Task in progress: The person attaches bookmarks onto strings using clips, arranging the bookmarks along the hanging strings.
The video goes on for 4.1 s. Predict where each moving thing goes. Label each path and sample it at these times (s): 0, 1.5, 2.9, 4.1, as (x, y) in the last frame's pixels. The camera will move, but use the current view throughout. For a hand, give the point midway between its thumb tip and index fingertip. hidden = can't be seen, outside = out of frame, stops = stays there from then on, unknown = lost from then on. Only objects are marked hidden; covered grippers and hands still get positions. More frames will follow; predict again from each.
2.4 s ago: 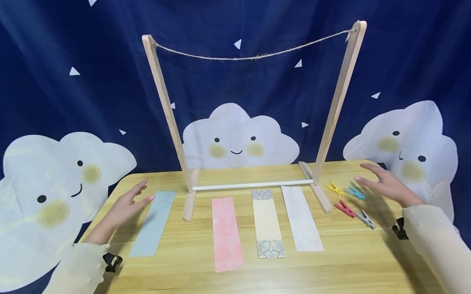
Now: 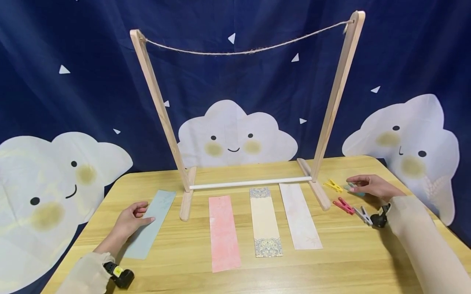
pale blue-green bookmark: (151, 224) (140, 229) (162, 187) hidden
blue clothespin: (355, 190) (357, 185) (310, 165) hidden
left hand: (147, 213) (142, 213) (151, 177) unknown
right hand: (350, 186) (351, 182) (307, 160) unknown

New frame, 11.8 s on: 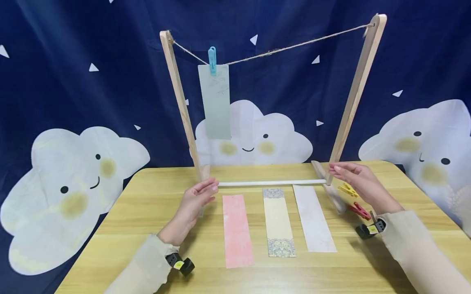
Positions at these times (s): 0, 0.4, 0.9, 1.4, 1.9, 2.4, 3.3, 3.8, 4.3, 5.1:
pink bookmark: (237, 230) (237, 230) (237, 230) (237, 230) (237, 230) (240, 230) (235, 229) (228, 227) (230, 224) (239, 192)
yellow clothespin: (348, 190) (348, 190) (348, 190) (348, 190) (350, 190) (348, 187) (349, 188) (354, 185) (352, 178) (305, 162)
left hand: (213, 185) (219, 200) (222, 212) (223, 215) (225, 216) (230, 216) (230, 222) (224, 216) (224, 212) (227, 185)
right hand: (334, 168) (351, 174) (354, 181) (350, 185) (347, 185) (341, 188) (343, 187) (346, 182) (351, 175) (303, 159)

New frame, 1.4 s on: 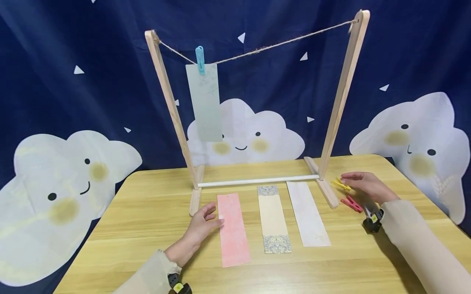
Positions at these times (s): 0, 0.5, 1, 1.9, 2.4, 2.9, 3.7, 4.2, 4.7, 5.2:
pink bookmark: (233, 229) (233, 229) (234, 229) (229, 229) (223, 226) (224, 223) (232, 191) (239, 161) (243, 132) hidden
yellow clothespin: (341, 185) (342, 184) (339, 182) (340, 182) (345, 180) (343, 173) (296, 159) (278, 134) (261, 92) hidden
left hand: (217, 215) (219, 215) (224, 215) (225, 221) (218, 215) (219, 211) (220, 184) (226, 159) (229, 132) unknown
right hand: (342, 179) (339, 180) (333, 183) (334, 182) (337, 177) (342, 170) (295, 156) (276, 129) (258, 85) unknown

